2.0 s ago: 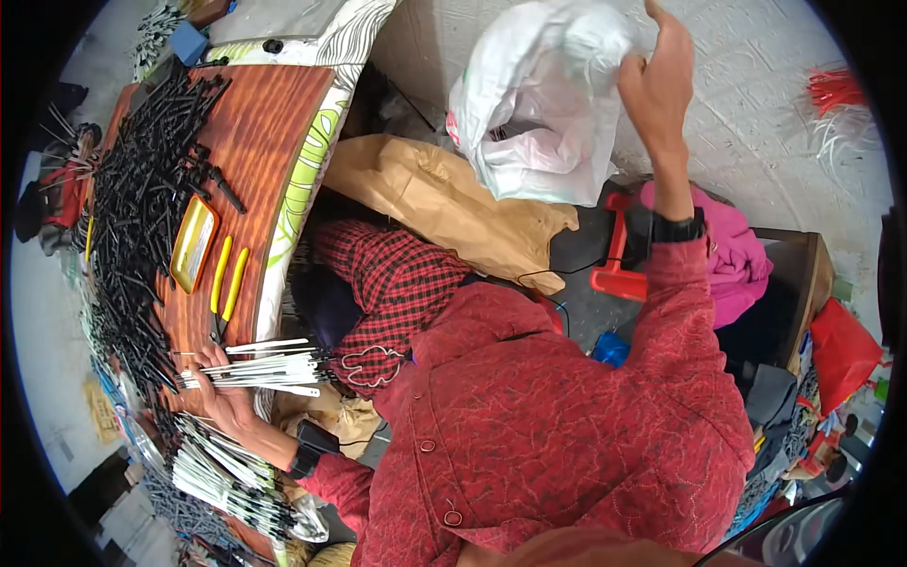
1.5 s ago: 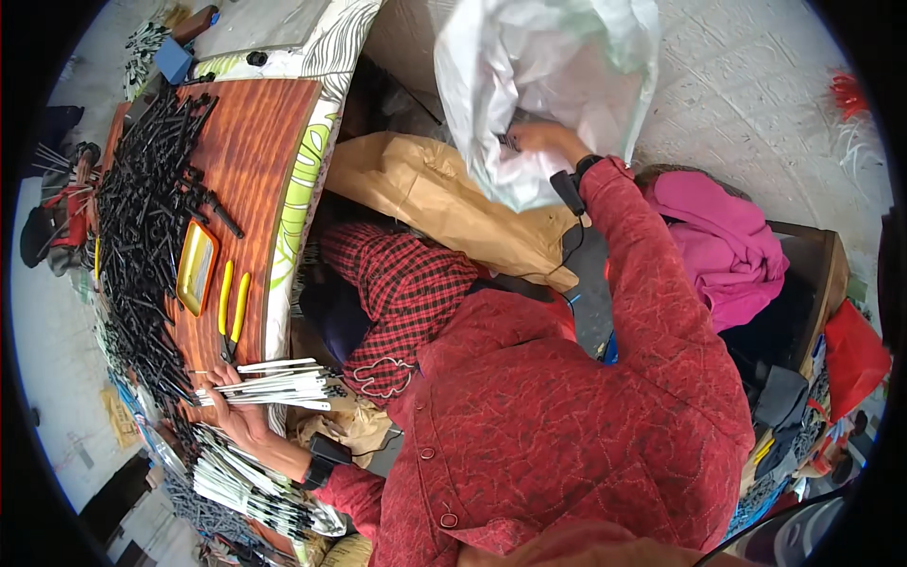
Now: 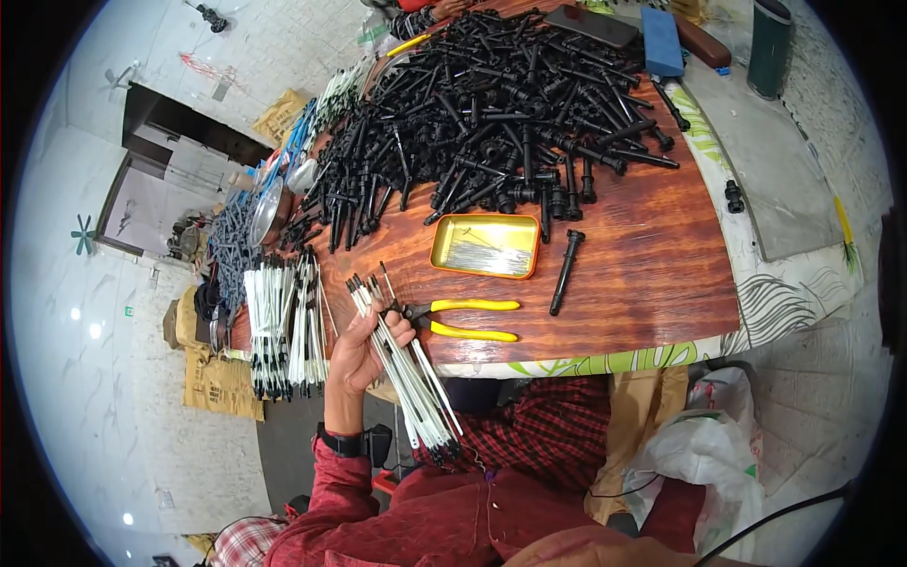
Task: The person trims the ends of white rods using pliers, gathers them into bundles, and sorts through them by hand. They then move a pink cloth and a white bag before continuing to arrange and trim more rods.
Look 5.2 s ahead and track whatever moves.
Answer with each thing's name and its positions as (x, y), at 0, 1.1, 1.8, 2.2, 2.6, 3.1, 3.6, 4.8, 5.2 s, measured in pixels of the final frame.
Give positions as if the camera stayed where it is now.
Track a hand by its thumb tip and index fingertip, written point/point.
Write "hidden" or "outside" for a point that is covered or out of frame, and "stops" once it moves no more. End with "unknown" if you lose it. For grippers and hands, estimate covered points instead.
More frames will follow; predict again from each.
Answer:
white plastic bag: (697, 461) (691, 467) (693, 458) (717, 467) (733, 460) (734, 480) (741, 470) (739, 530) (739, 530)
bundle of white black-tipped rods on a wire: (405, 371) (406, 371) (405, 370) (403, 367) (407, 368) (406, 367) (407, 366) (418, 363) (426, 346)
loose handful of white rods: hidden hidden hidden hidden hidden hidden hidden (747, 496) (717, 566)
left hand: (369, 312)/(380, 306) (372, 313)/(381, 307) (368, 313)/(378, 305) (368, 311)/(377, 304) (372, 309)/(382, 302) (369, 308)/(378, 302) (369, 311)/(379, 304) (383, 303)/(401, 295) (386, 291)/(407, 276)
right hand: (646, 284)/(635, 266) (694, 352)/(686, 334) (703, 371)/(696, 355) (708, 384)/(702, 368) (715, 407)/(709, 393) (721, 457)/(717, 444) (725, 439)/(720, 426) (758, 489)/(753, 478) outside/(706, 550)

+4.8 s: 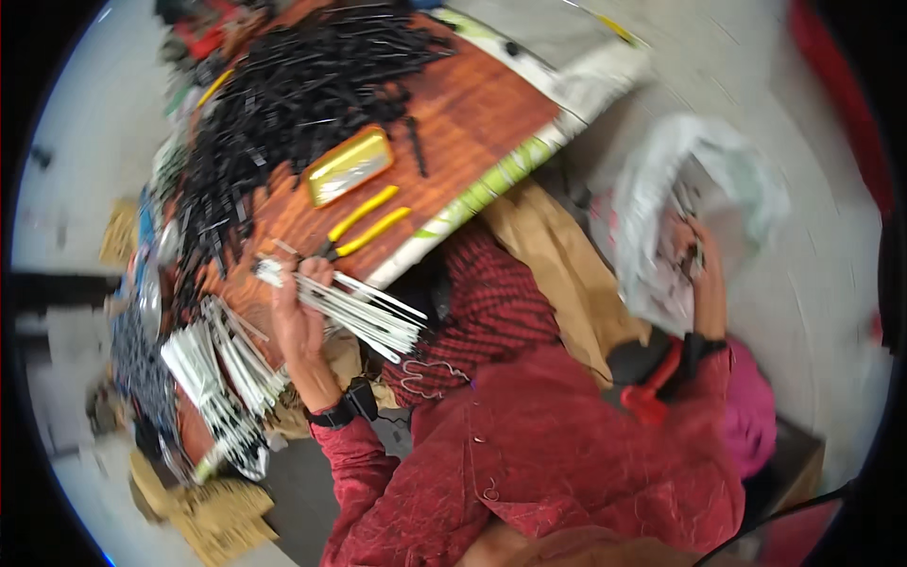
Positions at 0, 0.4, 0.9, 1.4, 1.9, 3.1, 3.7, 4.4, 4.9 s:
bundle of white black-tipped rods on a wire: (347, 309) (344, 297) (347, 307) (338, 310) (329, 311) (330, 295) (332, 297) (328, 298) (323, 318)
loose handful of white rods: (687, 234) (719, 281) (637, 274) (267, 126) (324, 89) (342, 99) stops
single hinged white rod: hidden hidden hidden hidden hidden hidden outside (340, 205) (339, 233)
left hand: (289, 272)/(300, 260) (286, 262)/(297, 245) (288, 273)/(300, 261) (289, 278)/(302, 272) (294, 288)/(310, 281) (288, 268)/(303, 262) (285, 268)/(300, 262) (284, 273)/(296, 262) (300, 288)/(323, 280)
right hand: (692, 226)/(680, 223) (699, 300)/(696, 278) (631, 315)/(629, 266) (358, 89)/(367, 91) (390, 78)/(389, 56) (455, 76)/(464, 77) (427, 48)/(422, 44) (413, 159)/(405, 152) (396, 149)/(394, 144)

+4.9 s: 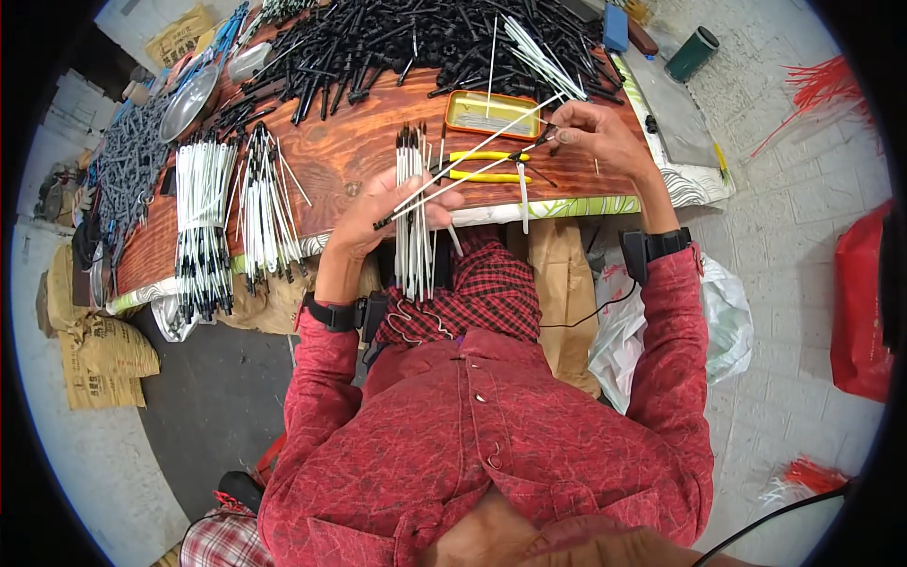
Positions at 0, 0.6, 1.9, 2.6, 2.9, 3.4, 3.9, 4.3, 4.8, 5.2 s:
bundle of white black-tipped rods on a wire: (414, 215) (419, 221) (431, 201) (441, 205) (440, 210) (403, 216) (410, 217) stops
single hinged white rod: (475, 159) (466, 144) (474, 121) (465, 120) (487, 129) (453, 162) (441, 186) (436, 194) (441, 206) (443, 216)
left hand: (418, 176)/(434, 184) (422, 201)/(438, 208) (443, 195)/(455, 200) (451, 205)/(463, 209) (452, 209)/(465, 218) (388, 174)/(408, 173) (392, 169)/(410, 165) (387, 167)/(402, 159) (385, 172)/(399, 160) (372, 169)/(384, 161)
right hand: (558, 135)/(555, 130) (550, 100)/(551, 86) (461, 165)/(444, 170) (449, 166)/(437, 176) (470, 135)/(454, 143) (473, 185)/(480, 178) (452, 224)/(457, 183) (454, 220)/(452, 187) (453, 233)/(449, 201) (458, 243)/(452, 225)

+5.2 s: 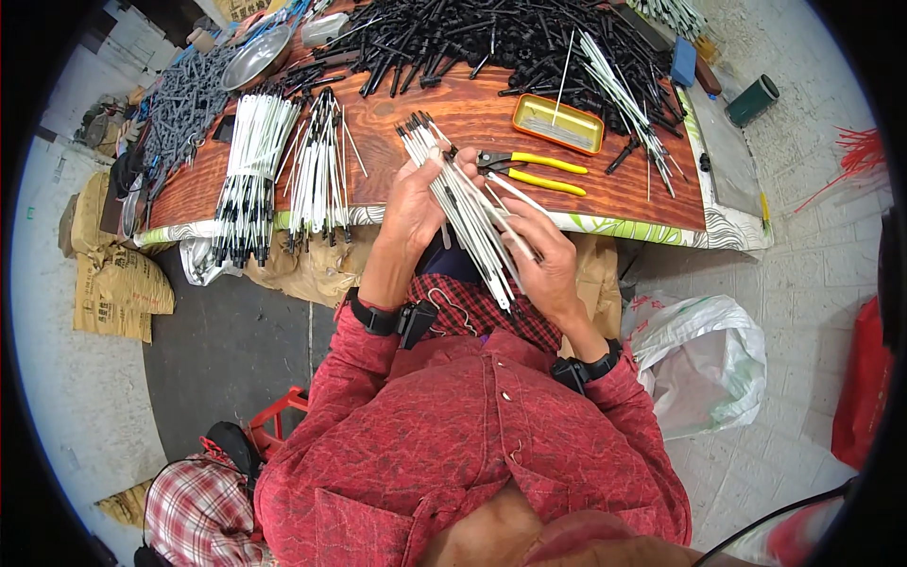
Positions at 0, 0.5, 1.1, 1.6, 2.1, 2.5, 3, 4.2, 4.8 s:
bundle of white black-tipped rods on a wire: (462, 210) (453, 200) (438, 190) (451, 205) (466, 249) (451, 255) (429, 218) (438, 215) (441, 212)
single hinged white rod: (496, 210) (485, 182) hidden hidden hidden hidden hidden hidden hidden
left hand: (434, 151)/(446, 146) (442, 152)/(458, 152) (437, 162)/(460, 154) (465, 197)/(488, 195) (479, 226)/(492, 229) (465, 244)/(476, 249) (420, 226)/(441, 230) (430, 186)/(445, 186) (450, 197)/(461, 203)
right hand: (505, 238)/(504, 219) (526, 231)/(521, 216) (483, 239)/(485, 225) (517, 172)/(513, 133) (502, 202)/(466, 236) (471, 238)/(449, 261) (488, 225)/(476, 226) (477, 238)/(475, 216) (495, 225)/(495, 219)

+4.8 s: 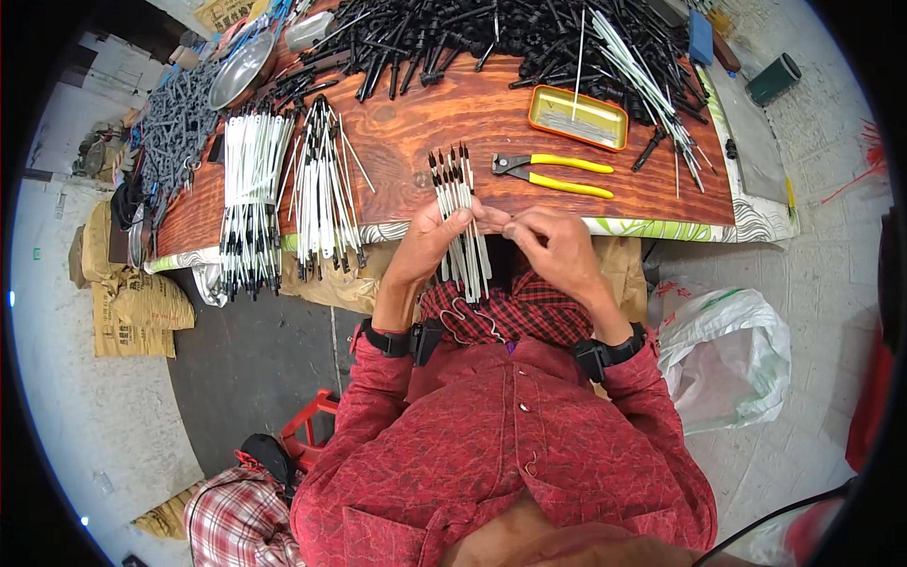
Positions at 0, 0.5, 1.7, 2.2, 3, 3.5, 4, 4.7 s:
bundle of white black-tipped rods on a wire: (461, 224) (450, 242) (452, 296) (459, 305) (469, 294) (484, 289) stops
left hand: (469, 210)/(481, 214) (457, 258)/(466, 271) (448, 301)/(453, 310) (446, 310)/(452, 319) (471, 294)/(487, 294) (485, 290)/(502, 260) (489, 290)/(499, 242) (492, 296)/(499, 243)
right hand: (519, 233)/(518, 226) (475, 225)/(469, 201) (471, 292)/(466, 276) (479, 300)/(471, 287) (499, 280)/(476, 269) (500, 261)/(493, 259) (506, 258)/(503, 250) (513, 262)/(513, 257)

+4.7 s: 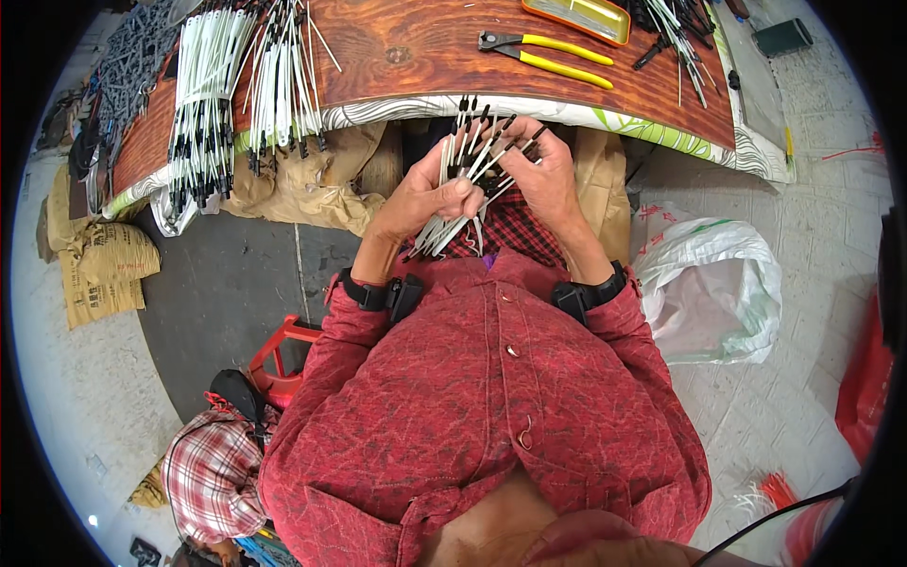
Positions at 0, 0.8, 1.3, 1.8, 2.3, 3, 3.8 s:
single hinged white rod: hidden hidden hidden hidden hidden (517, 134) (537, 101)
left hand: (472, 182)/(481, 129) (481, 186)/(478, 138) (470, 183)/(458, 154) (475, 184)/(471, 155) (471, 163)/(468, 140) (485, 163)/(484, 154) (465, 155)/(480, 137)
right hand: (497, 148)/(496, 143) (516, 128)/(518, 128) (498, 145)/(487, 137) (490, 153)/(475, 144) (495, 125)/(483, 124) (509, 124)/(509, 125) (536, 93)/(535, 97)

